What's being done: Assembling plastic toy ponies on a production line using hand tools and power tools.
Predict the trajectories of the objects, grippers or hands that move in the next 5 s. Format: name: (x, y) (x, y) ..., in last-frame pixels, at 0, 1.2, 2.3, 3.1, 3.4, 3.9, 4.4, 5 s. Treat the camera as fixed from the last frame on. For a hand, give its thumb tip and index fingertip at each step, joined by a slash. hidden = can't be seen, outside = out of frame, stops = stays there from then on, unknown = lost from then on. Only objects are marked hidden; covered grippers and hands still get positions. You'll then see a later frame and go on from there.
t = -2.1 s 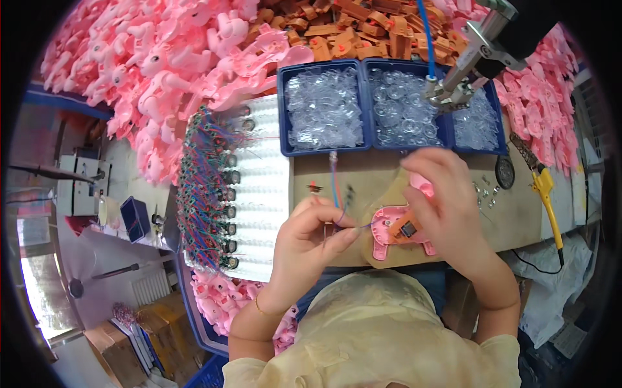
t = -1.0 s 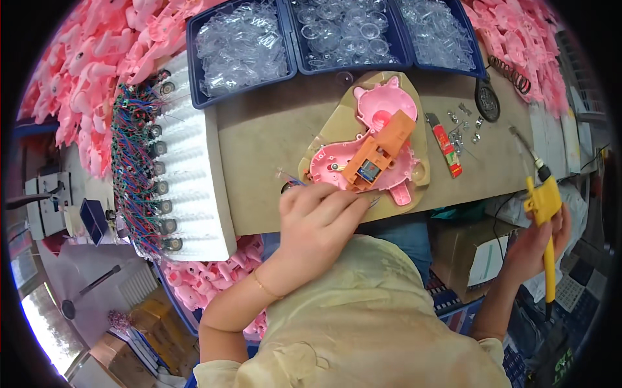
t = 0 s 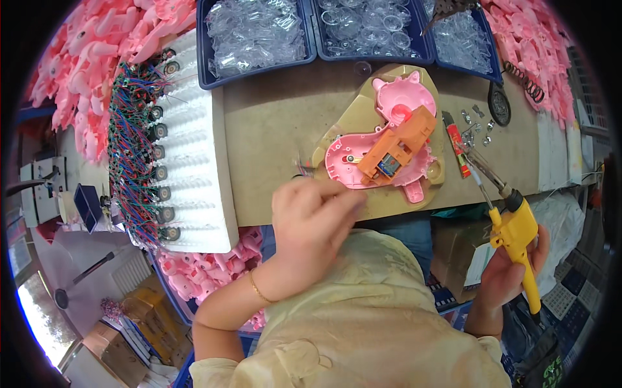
yellow soldering iron: (515, 230) (440, 268) (464, 257) (468, 252) (472, 248) (479, 242) (487, 235) (476, 251)
wire harness with speaker and LED: (309, 175) (321, 173) (347, 174) hidden hidden (323, 187) (318, 180) (345, 196)
left hand: (353, 206)/(355, 193) (360, 192)/(361, 184) (365, 190)/(364, 180) (366, 191)/(366, 180) (360, 195)/(366, 179) (301, 208)/(300, 179) (297, 188)/(287, 163) (360, 194)/(361, 184)
right hand: (523, 274)/(537, 223) (431, 298)/(438, 255) (452, 300)/(496, 263) (445, 292)/(478, 251) (455, 292)/(503, 253) (480, 302)/(510, 252) (475, 289)/(518, 244) (467, 306)/(506, 257)

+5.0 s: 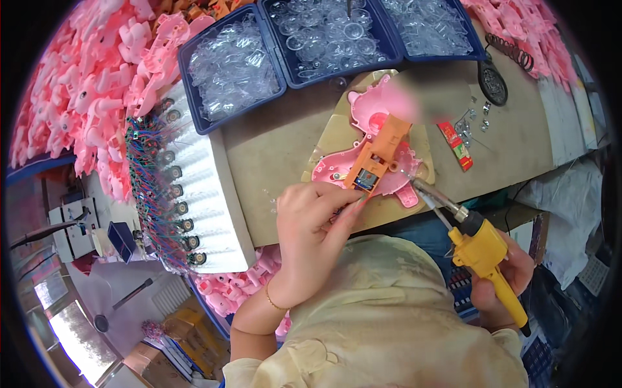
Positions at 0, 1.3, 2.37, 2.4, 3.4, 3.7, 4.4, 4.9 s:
yellow soldering iron: (479, 248) (453, 256) (529, 206) (528, 204) (472, 241) (465, 236) (454, 250) (496, 232)
orange plastic gearbox: (378, 155) (378, 155) (371, 160) (373, 167) (358, 167) (357, 166) (358, 166) (367, 156)
wire harness with speaker and LED: (338, 211) (340, 216) (341, 160) (336, 165) (296, 205) (295, 205) (293, 207) hidden
left hand: (354, 207)/(354, 197) (355, 205)/(352, 201) (368, 158)/(369, 147) (357, 159)/(357, 151) (368, 188)/(363, 188) (368, 187)/(363, 188) (373, 192)/(364, 190) (379, 187)/(371, 185)
right hand: (474, 306)/(511, 252) (441, 296)/(469, 272) (525, 240)/(542, 210) (525, 239)/(542, 209) (466, 289)/(505, 246) (461, 288)/(491, 248) (445, 289)/(475, 265) (495, 266)/(509, 217)

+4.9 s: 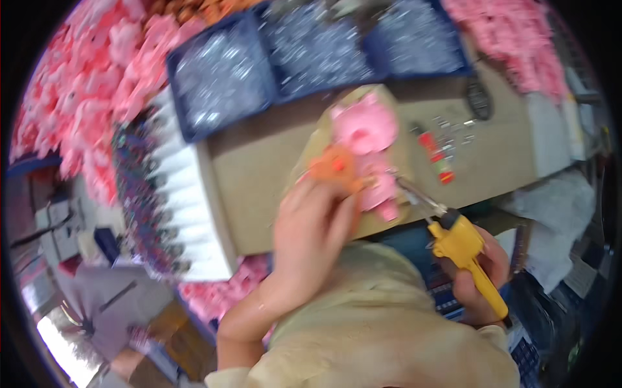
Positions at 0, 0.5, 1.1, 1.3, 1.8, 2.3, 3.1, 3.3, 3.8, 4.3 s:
yellow soldering iron: (459, 242) (525, 114) (517, 108) stops
orange plastic gearbox: (336, 175) (325, 190) (333, 197) (329, 159) (343, 201) hidden hidden hidden (346, 216) (359, 197)
wire harness with speaker and LED: hidden hidden (294, 244) (260, 196) (315, 168) (309, 169) (315, 158) (309, 160) (317, 157) (296, 148)
left hand: (347, 203)/(340, 202) (318, 209)/(312, 201) (289, 225)/(286, 224) (262, 199)/(259, 187) (309, 223)/(302, 204) (308, 224)/(296, 204) (295, 240)/(304, 208) (294, 240)/(289, 204) (302, 242)/(312, 204) (306, 238)/(305, 205)
right hand: (462, 272)/(476, 226) (523, 125)/(531, 110) (340, 177)/(331, 168) (357, 144)/(350, 132) (360, 194)/(341, 175) (327, 216)/(319, 206) (328, 210)/(324, 206) (327, 207)/(325, 203) (329, 205)/(324, 196) (312, 201)/(296, 180)

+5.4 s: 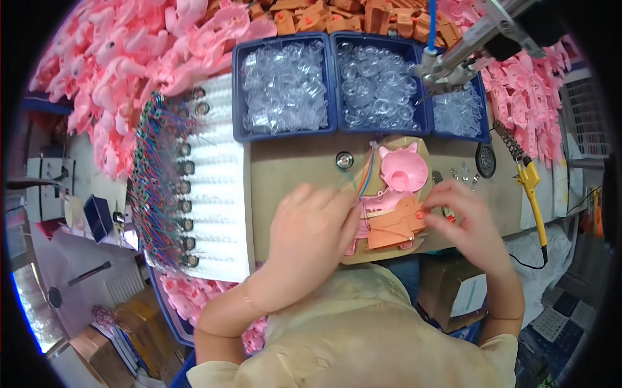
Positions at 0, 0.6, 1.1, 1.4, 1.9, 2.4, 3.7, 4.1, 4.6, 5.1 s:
orange plastic gearbox: (397, 223) (375, 254) (375, 254) (375, 254) (375, 254) (375, 254) (397, 230) (385, 220) stops
wire harness with speaker and LED: (360, 190) (372, 181) (362, 197) (385, 206) (379, 191) (377, 183) (354, 190) (347, 189) stops
left hand: (353, 211)/(350, 198) (368, 192)/(364, 187) (357, 170)/(365, 175) (376, 207)/(379, 179) (378, 192)/(376, 182) (377, 190)/(372, 181) (357, 167)/(351, 157) (334, 247)/(339, 229) (334, 253)/(347, 232) (361, 241)/(376, 217)
right hand: (429, 221)/(429, 208) (412, 209)/(411, 192) (418, 236)/(419, 226) (422, 234)/(421, 226) (382, 222)/(381, 212) (387, 215)/(383, 206) (404, 250)/(424, 208) (393, 238)/(414, 204) (396, 237)/(406, 196) (405, 229)/(411, 219)

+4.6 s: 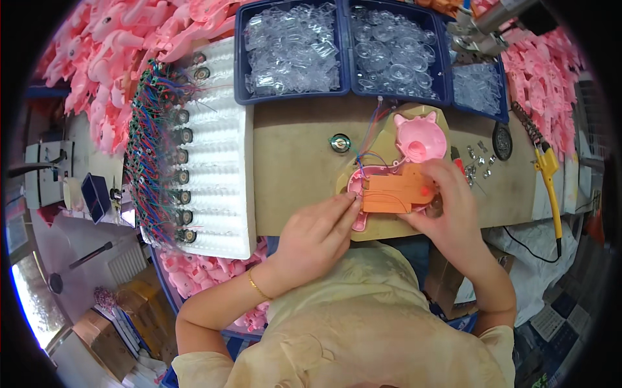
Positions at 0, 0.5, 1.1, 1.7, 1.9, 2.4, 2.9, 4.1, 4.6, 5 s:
wire harness with speaker and LED: (361, 157) (361, 157) (356, 156) (390, 167) (389, 164) (383, 164) (389, 166) (397, 178) (399, 182) (400, 182)
left hand: (341, 229)/(356, 206) (370, 217)/(387, 191) (353, 165)/(340, 154) (372, 192)/(388, 180) (372, 185)/(378, 168) (371, 172)/(365, 169) (377, 176)/(371, 171) (375, 196)/(378, 182) (373, 219)/(389, 194) (384, 214)/(399, 190)
right hand: (407, 215)/(421, 170) (417, 206)/(424, 196) (379, 145)/(368, 129) (391, 156)/(382, 141) (400, 139)/(395, 129) (421, 159)/(415, 140) (422, 160)/(428, 148) (398, 221)/(394, 205) (428, 214)/(430, 180) (429, 229)/(434, 215)

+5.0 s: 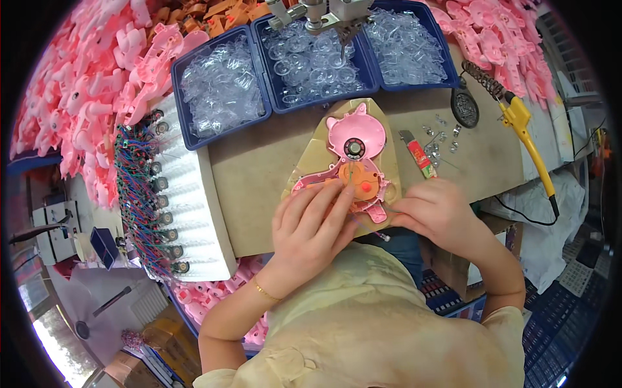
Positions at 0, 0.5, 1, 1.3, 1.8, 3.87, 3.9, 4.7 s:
wire harness with speaker and LED: (351, 181) (349, 188) (345, 190) (341, 192) (338, 194) stops
pink pony shell half with painted eye: hidden hidden hidden hidden hidden (105, 109) (103, 109) (225, 207)
left hand: (345, 216)/(348, 190) (332, 217)/(341, 197) (342, 227)/(359, 204) (343, 226)/(360, 205) (344, 237)/(361, 206) (94, 126)/(102, 119) (92, 135)/(101, 127) (211, 226)/(188, 184)
right hand: (396, 221)/(398, 206) (406, 187)/(408, 179) (405, 215)/(404, 206) (390, 177)/(387, 168) (392, 189)/(390, 180) (402, 205)/(401, 177) (401, 211)/(402, 185) (283, 263)/(263, 230)

